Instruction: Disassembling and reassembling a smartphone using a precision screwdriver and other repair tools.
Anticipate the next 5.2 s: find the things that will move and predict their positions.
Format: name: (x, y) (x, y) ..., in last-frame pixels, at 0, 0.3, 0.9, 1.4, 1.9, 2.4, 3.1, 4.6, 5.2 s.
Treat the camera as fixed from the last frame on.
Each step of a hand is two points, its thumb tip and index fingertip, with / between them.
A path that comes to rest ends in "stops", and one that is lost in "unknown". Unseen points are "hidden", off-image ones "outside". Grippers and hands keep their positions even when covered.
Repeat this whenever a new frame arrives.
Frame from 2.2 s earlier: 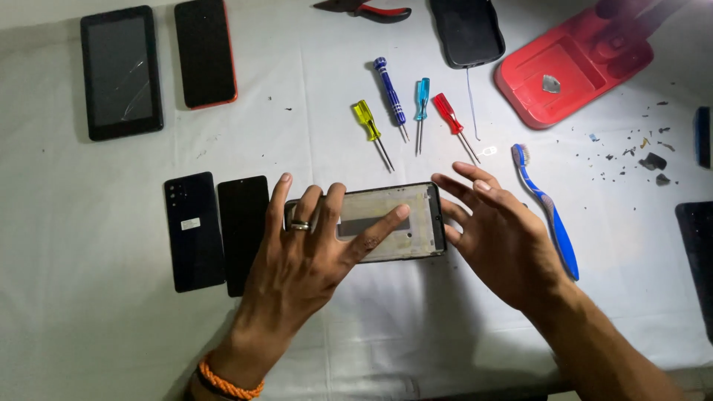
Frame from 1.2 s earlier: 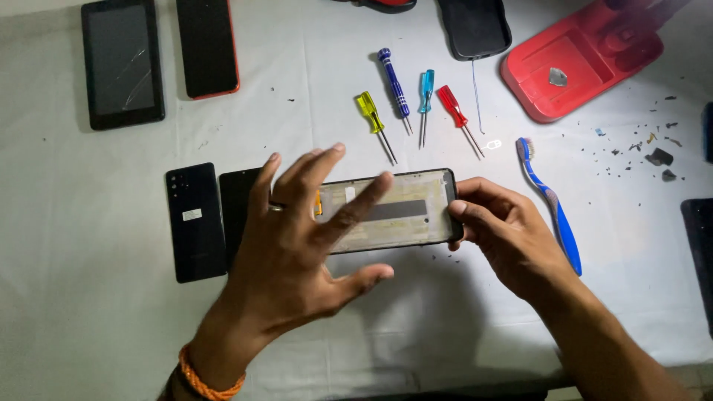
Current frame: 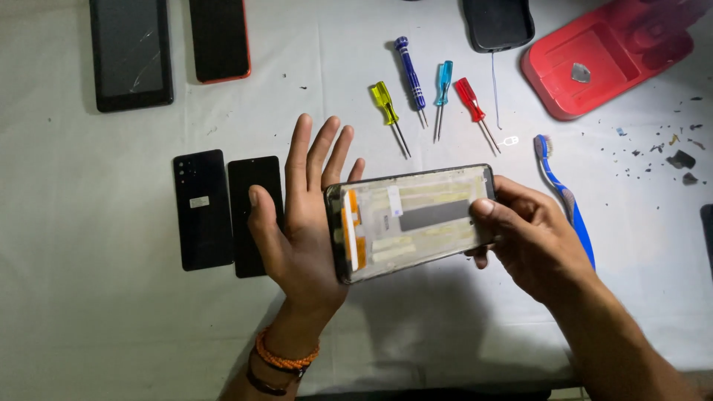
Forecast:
opened smartphone body: (412, 222) (411, 225) (398, 228) (388, 231) (400, 237) (407, 242) (409, 242) (359, 198) (352, 201)
left hand: (257, 192)/(311, 118) (260, 190)/(311, 120) (394, 272)/(403, 193) (384, 242)/(366, 265) (395, 248)/(388, 262) (405, 250)/(407, 259) (407, 250)/(407, 259) (323, 196)/(381, 181) (316, 200)/(375, 187)
right hand: (475, 206)/(463, 213) (474, 205)/(466, 214) (489, 192)/(452, 214) (456, 208)/(450, 194) (428, 218)/(416, 202) (414, 222)/(398, 204) (409, 228)/(400, 211) (420, 240)/(411, 227) (396, 260)/(388, 246)

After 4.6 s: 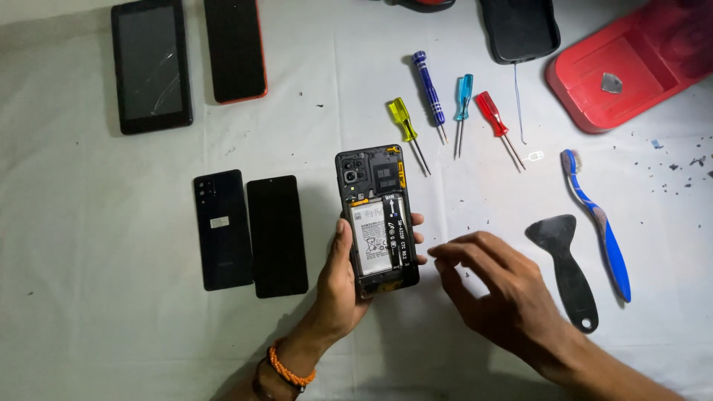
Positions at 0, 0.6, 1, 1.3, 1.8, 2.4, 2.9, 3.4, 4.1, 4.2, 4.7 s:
opened smartphone body: (378, 221) (371, 223) (373, 227) (373, 228) (375, 229) (363, 225) (372, 225) (366, 224) (362, 215) stops
yellow-handled screwdriver: (409, 133) (409, 133) (409, 133) (409, 133) (409, 133) (409, 133) (409, 133) (451, 169) (454, 270) stops
left hand: (342, 221)/(400, 202) (335, 225)/(393, 207) (335, 234)/(400, 219) (334, 236)/(398, 218) (338, 237)/(397, 217) (331, 233)/(391, 213) (392, 259)/(386, 209) (388, 255)/(376, 204) (380, 245)/(373, 197) stops
right hand: (441, 262)/(432, 250) (417, 281)/(408, 268) (409, 285)/(411, 276) (408, 285)/(412, 279) (409, 284)/(412, 280) (432, 260)/(436, 260) (420, 138)/(427, 127) (446, 149)/(441, 129) (462, 273)/(469, 262) (457, 271)/(465, 262) (460, 266)/(467, 256)

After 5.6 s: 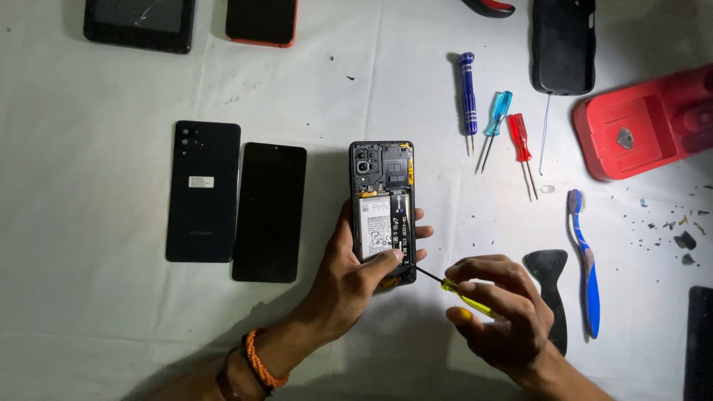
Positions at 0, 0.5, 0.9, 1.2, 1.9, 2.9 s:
opened smartphone body: (383, 215) (383, 213) (384, 213) (385, 212) (394, 217) (397, 236)
yellow-handled screwdriver: (452, 287) (452, 279) (470, 280) (466, 271) (506, 262) (444, 134)
left hand: (398, 250)/(394, 194) (396, 248)/(392, 192) (400, 249)/(396, 196) (401, 251)/(399, 198) (410, 251)/(409, 206) (408, 253)/(403, 214)
right hand: (456, 307)/(469, 284) (465, 296)/(476, 274) (477, 280)/(477, 269) (478, 273)/(478, 261) (520, 260)/(527, 238) (432, 112)/(440, 89)

